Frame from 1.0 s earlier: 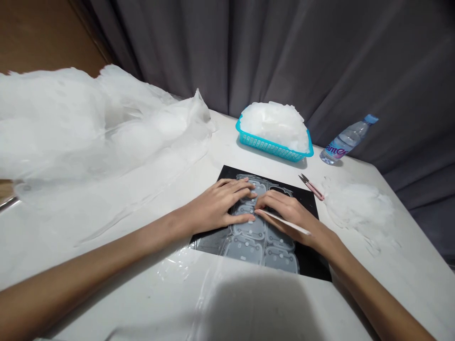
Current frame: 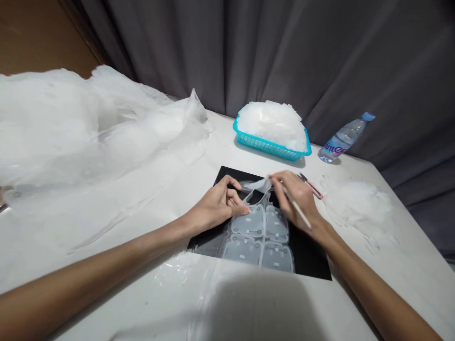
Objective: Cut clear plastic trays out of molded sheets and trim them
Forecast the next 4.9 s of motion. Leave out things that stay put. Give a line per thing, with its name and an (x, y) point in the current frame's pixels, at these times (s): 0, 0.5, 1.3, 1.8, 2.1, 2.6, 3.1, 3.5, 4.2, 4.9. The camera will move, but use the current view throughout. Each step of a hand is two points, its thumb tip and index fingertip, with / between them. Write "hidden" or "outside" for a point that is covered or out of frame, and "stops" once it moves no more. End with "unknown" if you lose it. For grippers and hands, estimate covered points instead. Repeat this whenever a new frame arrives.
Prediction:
white craft knife: (296, 206) (317, 194) (276, 205) (281, 186) (293, 217) (296, 205) (286, 202) (280, 198) (280, 193) (280, 213)
clear plastic tray: (256, 186) (261, 178) (246, 216) (250, 209) (252, 209) (254, 208) (258, 209) (257, 207) (256, 205) (255, 200)
left hand: (253, 208)/(239, 190) (248, 181)/(248, 197) (255, 202)/(249, 214) (255, 195)/(257, 206) (254, 190)/(263, 198) (248, 182)/(267, 196) (240, 176)/(268, 191) (239, 173)/(269, 192) (236, 170)/(267, 188) (261, 204)/(267, 194)
right hand: (275, 181)/(268, 182) (276, 180)/(268, 182) (250, 194)/(252, 201) (276, 170)/(272, 170) (266, 193)/(265, 201) (283, 181)/(274, 195) (288, 200)/(278, 203) (283, 201)/(276, 205) (278, 186)/(274, 197) (270, 193)/(267, 199)

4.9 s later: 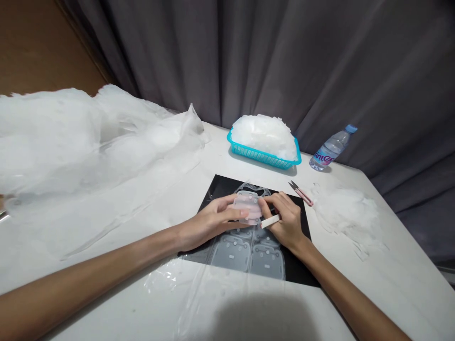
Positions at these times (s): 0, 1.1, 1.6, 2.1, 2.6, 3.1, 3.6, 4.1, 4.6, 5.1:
white craft knife: (270, 221) (297, 130) (314, 156) (311, 239) (306, 244) (305, 242) (310, 250) (302, 253) (302, 235) (316, 237)
clear molded plastic sheet: (252, 244) (246, 239) (244, 234) (251, 227) (252, 231) stops
clear plastic tray: (247, 207) (284, 142) hidden hidden hidden hidden hidden hidden hidden hidden
clear plastic tray: (267, 234) (267, 234) (267, 234) (267, 234) (267, 234) (267, 234) (267, 234) (267, 234) (267, 211) (269, 206)
left hand: (250, 211)/(258, 202) (243, 239)/(263, 220) (241, 227)/(257, 214) (255, 268)/(273, 236) (255, 269)/(266, 237) (255, 268)/(270, 243) (255, 270)/(267, 244) (255, 270)/(268, 242) (256, 266)/(268, 241) (251, 199)/(261, 212)
right hand: (261, 201)/(259, 207) (290, 128)/(295, 127) (311, 137)/(296, 148) (277, 232)/(277, 234) (275, 232)/(273, 234) (274, 233)/(271, 234) (279, 237)/(272, 238) (274, 237)/(267, 237) (280, 212)/(270, 209) (279, 214)/(269, 210)

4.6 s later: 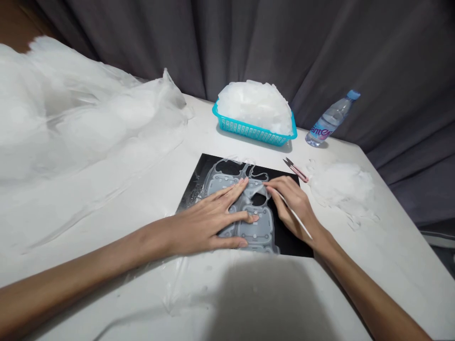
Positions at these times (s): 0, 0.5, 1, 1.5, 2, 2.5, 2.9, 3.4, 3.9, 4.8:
white craft knife: (293, 212) (309, 213) (298, 218) (273, 208) (264, 205) (285, 202) (274, 219) (276, 219) (274, 224) (267, 193)
clear molded plastic sheet: (239, 213) (238, 213) (237, 234) stops
clear plastic tray: (255, 189) (257, 183) (241, 195) (239, 206) (254, 207) (241, 205) (235, 208) (236, 209) (235, 202) (230, 200)
left hand: (246, 246)/(258, 221) (237, 178)/(251, 192) (248, 193)/(251, 188) (249, 193)/(244, 205) (246, 217)/(247, 219) (246, 192)/(239, 197) (245, 192)/(241, 199) (245, 191)/(243, 198) (242, 187)/(240, 194) (248, 205)/(245, 191)
right hand: (271, 190)/(260, 188) (268, 193)/(258, 189) (282, 189)/(264, 181) (252, 190)/(248, 200) (258, 186)/(259, 194) (274, 177)/(268, 182) (253, 199)/(251, 201) (256, 200)/(252, 195) (257, 201)/(254, 196) (289, 171)/(287, 171)

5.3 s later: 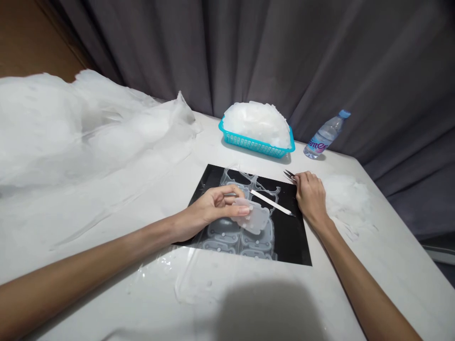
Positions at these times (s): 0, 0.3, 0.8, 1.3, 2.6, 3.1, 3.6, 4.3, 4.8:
pink thread snips: (294, 178) (284, 190) (271, 205) (264, 211) (263, 214) (263, 214) (261, 213) (266, 210) (290, 186)
clear plastic tray: (250, 216) (244, 222) stops
left hand: (251, 210)/(244, 209) (253, 218)/(252, 209) (254, 224)/(253, 216) (254, 218)/(253, 219) (253, 220)/(257, 221) (253, 220)/(255, 223) (252, 219)/(255, 222) (252, 219)/(256, 220) (252, 218)/(257, 218)
right hand: (298, 176)/(292, 180) (287, 186)/(282, 194) (271, 209)/(262, 199) (269, 213)/(256, 210) (270, 218)/(255, 210) (269, 219)/(254, 209) (268, 220)/(253, 210) (270, 216)/(258, 212) (292, 189)/(287, 181)

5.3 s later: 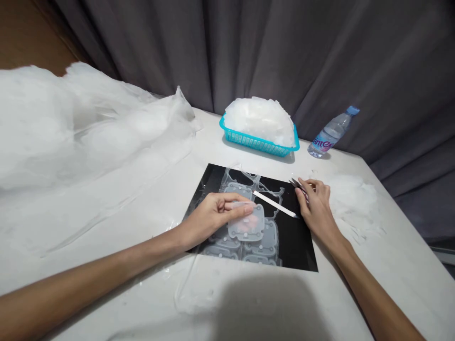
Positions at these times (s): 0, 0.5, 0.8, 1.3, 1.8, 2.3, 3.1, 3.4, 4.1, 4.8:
white craft knife: (274, 204) (274, 204) (274, 204) (274, 204) (274, 204) (274, 204) (269, 203) (277, 211) (300, 220) (257, 230)
clear plastic tray: (246, 221) (249, 219) (250, 219) (252, 216) (256, 210) (289, 129) hidden hidden hidden hidden
left hand: (255, 209)/(256, 210) (255, 204)/(258, 207) (254, 204)/(255, 210) (249, 196)/(250, 202) (240, 183)/(251, 192) (240, 233)/(249, 198) (233, 227)/(242, 188) (232, 230)/(240, 194) (231, 238)/(239, 205) (233, 241)/(241, 200)
right hand: (298, 190)/(294, 179) (265, 211)/(261, 207) (267, 210)/(265, 210) (268, 207)/(268, 211) (272, 203)/(271, 206) (310, 123)/(306, 130) (271, 216)/(278, 209) (288, 221)/(286, 219) (270, 199)/(260, 196) (237, 217)/(236, 215)

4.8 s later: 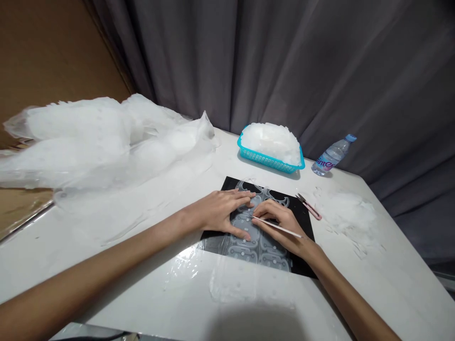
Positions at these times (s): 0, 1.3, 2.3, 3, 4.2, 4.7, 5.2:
left hand: (251, 242)/(255, 207) (252, 241)/(255, 205) (253, 206)/(240, 193) (252, 210)/(244, 192) (255, 214)/(253, 190) (260, 205)/(253, 188) (259, 207)/(255, 188)
right hand: (255, 221)/(253, 219) (257, 220)/(256, 223) (255, 216)/(249, 211) (261, 212)/(254, 207) (262, 215)/(262, 212) (261, 216)/(261, 203) (263, 213)/(260, 214)

